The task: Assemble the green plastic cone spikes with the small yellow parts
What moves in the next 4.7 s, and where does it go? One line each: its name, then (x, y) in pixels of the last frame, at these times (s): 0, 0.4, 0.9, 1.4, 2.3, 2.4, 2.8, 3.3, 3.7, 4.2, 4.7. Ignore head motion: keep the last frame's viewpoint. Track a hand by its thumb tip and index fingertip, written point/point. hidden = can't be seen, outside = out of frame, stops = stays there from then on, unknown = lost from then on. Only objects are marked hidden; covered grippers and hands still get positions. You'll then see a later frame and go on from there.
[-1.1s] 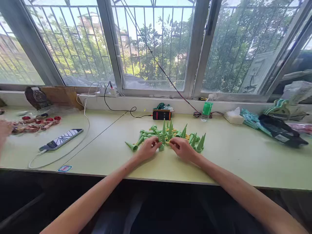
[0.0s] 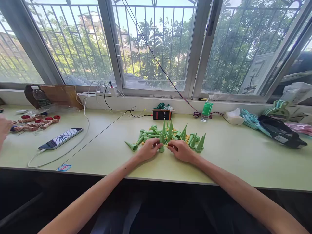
left hand: (162, 143)/(158, 148) (163, 144)/(158, 149) (164, 145)/(162, 149) (163, 146)/(159, 150) (163, 145)/(161, 150) (164, 145)/(161, 150) (164, 145)/(162, 150) (164, 145)/(162, 149) (164, 147)/(161, 150) (165, 149)/(160, 151) (165, 150)/(161, 152)

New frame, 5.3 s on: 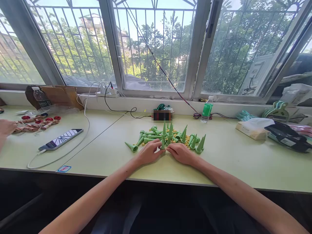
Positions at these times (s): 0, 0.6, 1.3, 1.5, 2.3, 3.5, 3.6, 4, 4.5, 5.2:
right hand: (167, 149)/(168, 153) (168, 147)/(165, 148) (168, 147)/(165, 145) (168, 148)/(165, 143) (168, 148)/(167, 147) (169, 144)/(172, 149) stops

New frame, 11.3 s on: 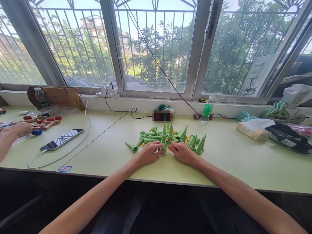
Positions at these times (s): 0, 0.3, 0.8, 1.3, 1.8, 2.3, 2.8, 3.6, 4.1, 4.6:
right hand: (169, 147)/(174, 153) (168, 147)/(174, 154) (169, 146)/(173, 153) (168, 150)/(168, 149) (169, 150)/(171, 151) (169, 149)/(171, 152) (169, 149)/(171, 153) (168, 148)/(168, 149) (168, 149)/(166, 148) (168, 149)/(170, 153)

